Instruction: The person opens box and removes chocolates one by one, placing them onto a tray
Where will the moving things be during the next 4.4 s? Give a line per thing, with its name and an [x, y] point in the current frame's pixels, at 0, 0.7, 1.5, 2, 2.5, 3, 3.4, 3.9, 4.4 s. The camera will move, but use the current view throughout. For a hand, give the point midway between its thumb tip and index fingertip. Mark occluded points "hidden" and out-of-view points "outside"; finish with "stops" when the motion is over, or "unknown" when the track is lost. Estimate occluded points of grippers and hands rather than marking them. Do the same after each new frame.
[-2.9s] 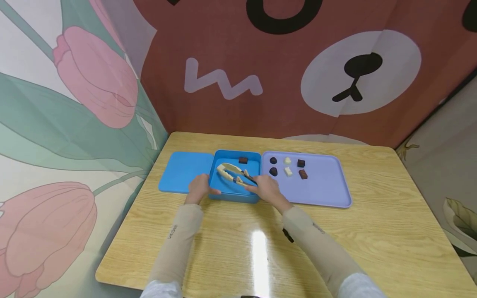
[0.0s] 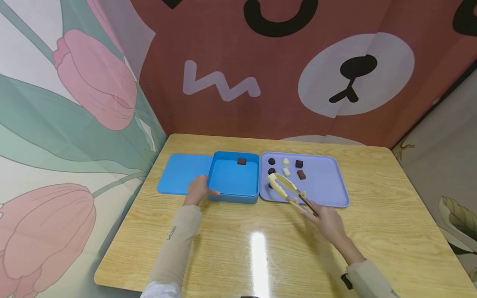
cream-tipped tongs: [293, 195] [306, 197] [307, 199] [307, 199] [307, 199] [307, 199] [305, 192] [295, 184] [286, 181]
white chocolate piece: [272, 176] [286, 180] [288, 184] [288, 185] [288, 185] [288, 185] hidden hidden hidden
right hand: [306, 210] [320, 216] [323, 218] [322, 218] [320, 215] [319, 210] [320, 211] [307, 200] [298, 193]

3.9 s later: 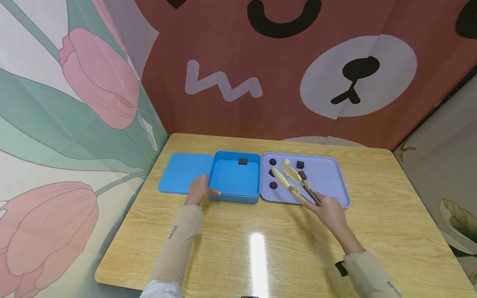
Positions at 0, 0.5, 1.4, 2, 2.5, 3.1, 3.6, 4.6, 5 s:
cream-tipped tongs: [297, 185] [288, 181] [266, 177] [257, 174] [255, 172] [252, 172] stops
right hand: [308, 201] [299, 193] [279, 193] [268, 188] [263, 183] [256, 182] [253, 180] [256, 182] [257, 183]

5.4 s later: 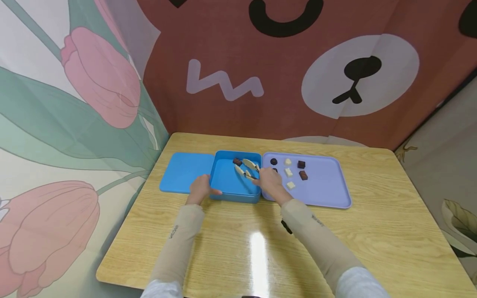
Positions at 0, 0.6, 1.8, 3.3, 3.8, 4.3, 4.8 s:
cream-tipped tongs: [250, 171] [248, 171] [251, 174] [278, 185] [291, 189] [303, 194] [312, 199]
brown rectangular chocolate: [237, 161] [236, 161] [236, 162] [257, 166] [270, 168] [281, 171] [290, 176]
right hand: [259, 183] [259, 183] [263, 189] [291, 196] [304, 201] [314, 209] [323, 212]

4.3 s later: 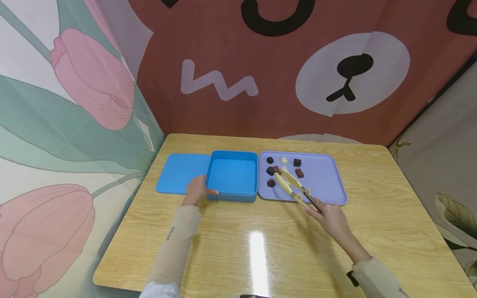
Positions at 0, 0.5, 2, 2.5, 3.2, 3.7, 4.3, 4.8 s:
cream-tipped tongs: [299, 192] [307, 197] [323, 203] [322, 203] [323, 204] [328, 203] [337, 200] [343, 198]
brown rectangular chocolate: [277, 170] [285, 174] [301, 182] stops
right hand: [310, 206] [319, 210] [334, 217] [335, 217] [336, 217] [340, 221] [348, 219] [355, 219]

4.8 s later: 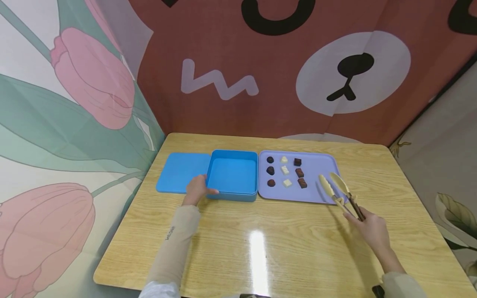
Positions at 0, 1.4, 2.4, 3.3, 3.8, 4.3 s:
cream-tipped tongs: [343, 198] [357, 187] [357, 181] [354, 177] stops
right hand: [355, 218] [365, 206] [364, 194] [362, 195] stops

